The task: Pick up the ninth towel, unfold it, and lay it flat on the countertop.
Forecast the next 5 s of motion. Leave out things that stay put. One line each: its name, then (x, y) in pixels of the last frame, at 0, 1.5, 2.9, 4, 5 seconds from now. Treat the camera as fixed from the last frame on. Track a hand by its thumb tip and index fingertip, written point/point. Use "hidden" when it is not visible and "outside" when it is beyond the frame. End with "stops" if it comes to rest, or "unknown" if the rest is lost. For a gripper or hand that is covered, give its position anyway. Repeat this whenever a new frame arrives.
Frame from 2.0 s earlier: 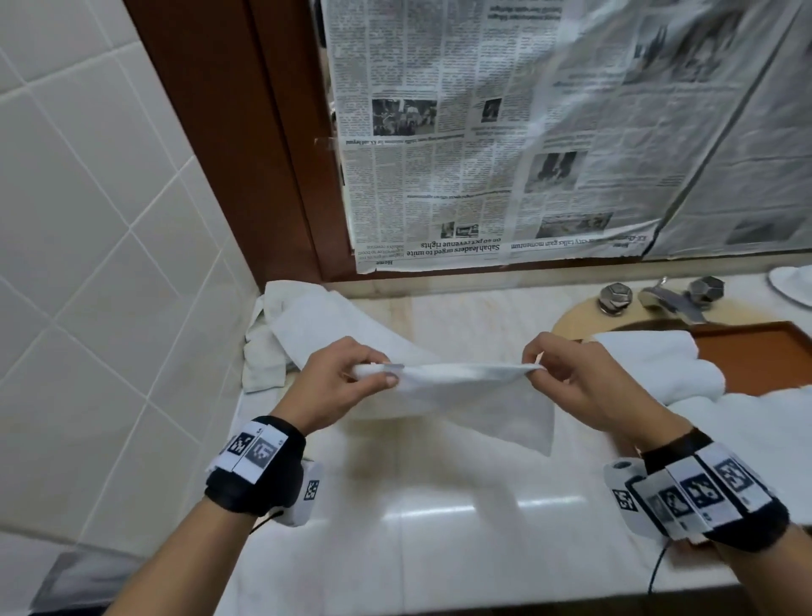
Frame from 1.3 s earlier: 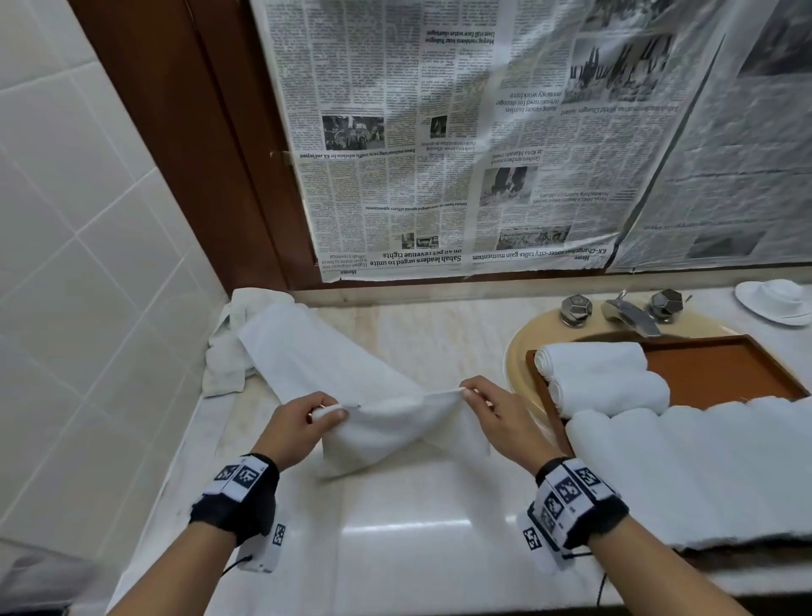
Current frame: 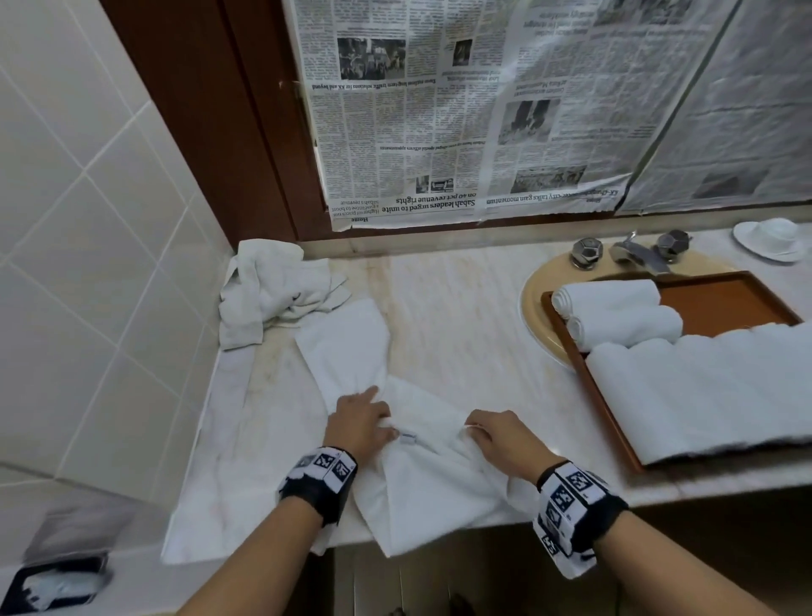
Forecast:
white hand towel: (409, 432) (508, 549) (427, 385) (430, 396) (430, 396)
left hand: (397, 434)/(388, 423) (374, 489)/(360, 476) (346, 275)/(349, 282) (402, 379)/(383, 360) (390, 410)/(368, 380)
right hand: (473, 427)/(468, 433) (640, 464)/(634, 468) (487, 260)/(485, 263) (468, 380)/(471, 357) (541, 437)/(535, 411)

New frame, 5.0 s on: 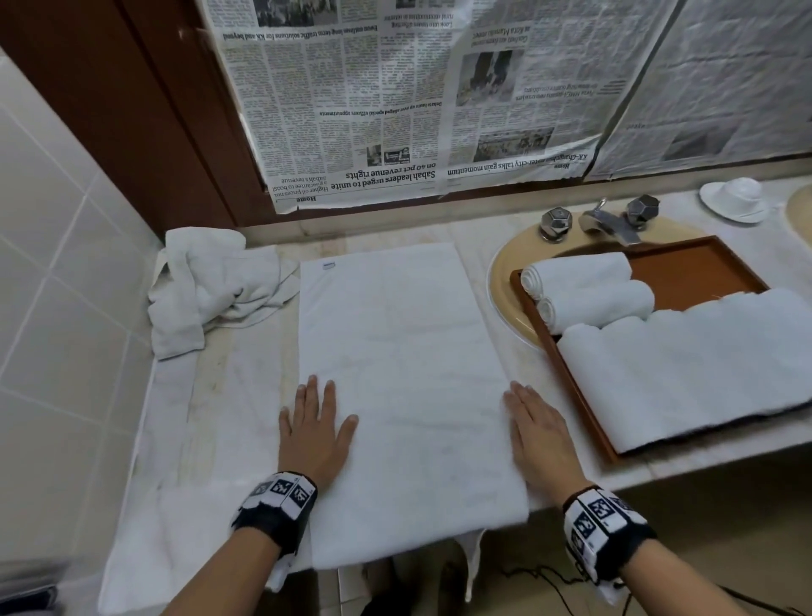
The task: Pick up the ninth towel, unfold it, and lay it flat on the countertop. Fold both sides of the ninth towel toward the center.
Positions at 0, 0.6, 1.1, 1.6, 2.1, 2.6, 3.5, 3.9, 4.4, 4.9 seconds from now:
left hand: (353, 416)/(328, 382) (395, 478)/(368, 439) (395, 478)/(366, 439) (396, 477)/(367, 439) (395, 477)/(366, 438) (392, 476)/(367, 440) (425, 450)/(407, 418) (373, 373)/(366, 346) (368, 310)/(360, 290) (345, 287)/(325, 267)
right hand: (515, 428)/(508, 400) (505, 466)/(516, 455) (542, 456)/(534, 450) (527, 472)/(538, 478) (527, 480)/(535, 460) (558, 484)/(552, 452) (499, 450)/(501, 406) (451, 374)/(450, 344) (387, 322)/(388, 296) (443, 271)/(452, 252)

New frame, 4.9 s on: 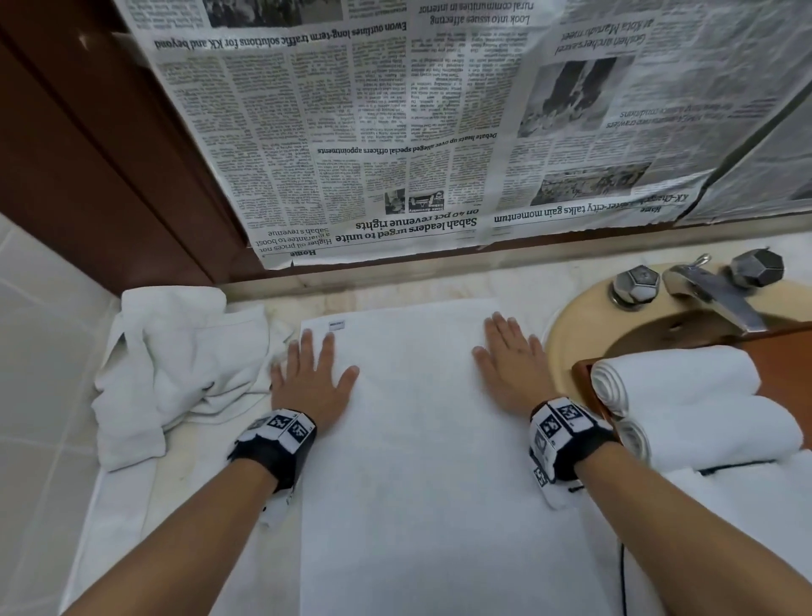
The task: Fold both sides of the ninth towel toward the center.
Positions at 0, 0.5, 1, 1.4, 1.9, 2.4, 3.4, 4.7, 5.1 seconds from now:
white hand towel: (425, 476) (425, 476) (448, 469) (438, 473) (364, 471) (390, 457) (398, 461) stops
left hand: (352, 367)/(327, 333) (489, 327)/(475, 314) (494, 325)/(491, 325) (486, 298)/(493, 311) (299, 339)/(311, 353) (303, 341)/(296, 363) (331, 353)/(322, 323) (365, 380)/(356, 344) (349, 422)/(346, 397)
right hand: (481, 350)/(493, 319) (528, 448)/(539, 440) (533, 459)/(544, 445) (539, 430)/(553, 438) (343, 429)/(351, 438) (317, 461)/(331, 469) (360, 357)/(363, 323) (398, 404)/(404, 370) (435, 511)/(440, 497)

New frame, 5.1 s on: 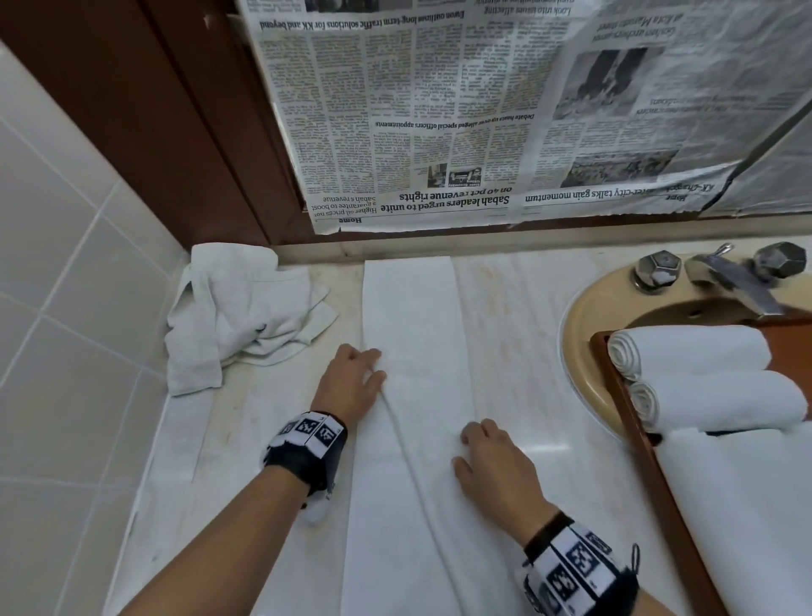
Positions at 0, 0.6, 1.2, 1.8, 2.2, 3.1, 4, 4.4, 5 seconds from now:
white hand towel: (421, 425) (422, 443) (417, 466) (408, 457) (408, 457) (425, 448) (429, 493) (432, 517) (439, 524)
left hand: (381, 371)/(379, 352) (373, 411)/(365, 395) (373, 418)/(358, 393) (377, 400)/(378, 365) (390, 423)/(393, 384) (395, 404)/(387, 367) (405, 534)/(403, 483) (406, 543)/(408, 489) (396, 541)/(408, 489)
right hand: (456, 450)/(461, 441) (374, 512)/(374, 497) outside (420, 401)/(425, 364) (416, 430)/(418, 390) (464, 418)/(465, 379) outside/(448, 593) outside outside

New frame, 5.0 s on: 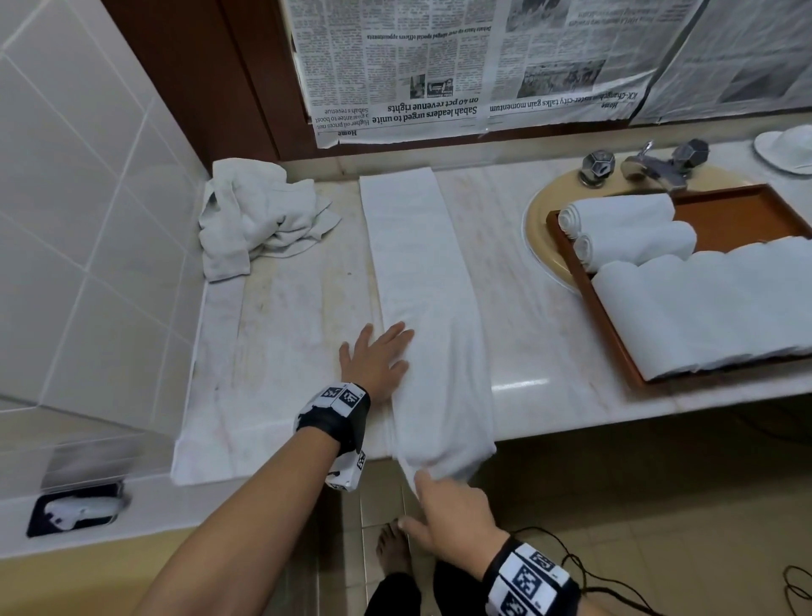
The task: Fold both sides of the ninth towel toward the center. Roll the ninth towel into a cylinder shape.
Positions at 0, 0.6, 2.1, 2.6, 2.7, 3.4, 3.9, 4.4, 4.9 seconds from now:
white hand towel: (435, 333) (434, 333) (438, 321) (436, 306) (432, 300) (431, 286) stops
left hand: (403, 360)/(410, 328) (406, 375)/(394, 345) (424, 377)/(420, 345) (409, 305)/(400, 281) (406, 291)/(398, 269) (417, 330)/(406, 300) (402, 347)/(392, 317) (421, 346)/(406, 316) (418, 355)/(408, 322)
right hand: (402, 513)/(414, 491) (476, 373)/(487, 379) (461, 386)/(455, 355) (455, 295)/(444, 276) (452, 286)/(448, 265) (460, 313)/(459, 295) (467, 338)/(472, 307) (437, 351)/(442, 319) (464, 356)/(460, 326)

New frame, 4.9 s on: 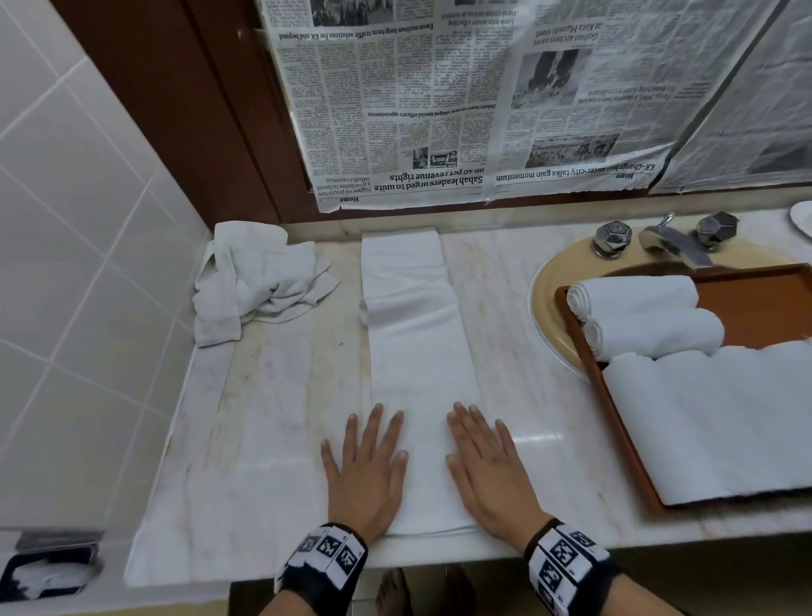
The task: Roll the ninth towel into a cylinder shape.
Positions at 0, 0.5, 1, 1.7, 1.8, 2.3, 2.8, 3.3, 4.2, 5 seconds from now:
white hand towel: (422, 375) (422, 375) (422, 375) (421, 374) (419, 379) (421, 381) (422, 380) (421, 384) (417, 394) (416, 397)
left hand: (401, 453)/(395, 411) (401, 451)/(392, 409) (403, 457)/(394, 415) (423, 527)/(413, 515) (421, 509)/(408, 517) (400, 493)/(409, 493) (406, 517)/(405, 501) (394, 483)/(400, 479) (382, 490)/(391, 487) (392, 490)/(391, 476)
right hand: (454, 455)/(453, 415) (456, 450)/(462, 416) (459, 450)/(458, 417) (462, 500)/(465, 497) (463, 494)/(464, 491) (479, 508)/(459, 489) (467, 499)/(461, 493) (468, 500)/(470, 488) (465, 533)/(467, 502) (470, 512)/(455, 501)

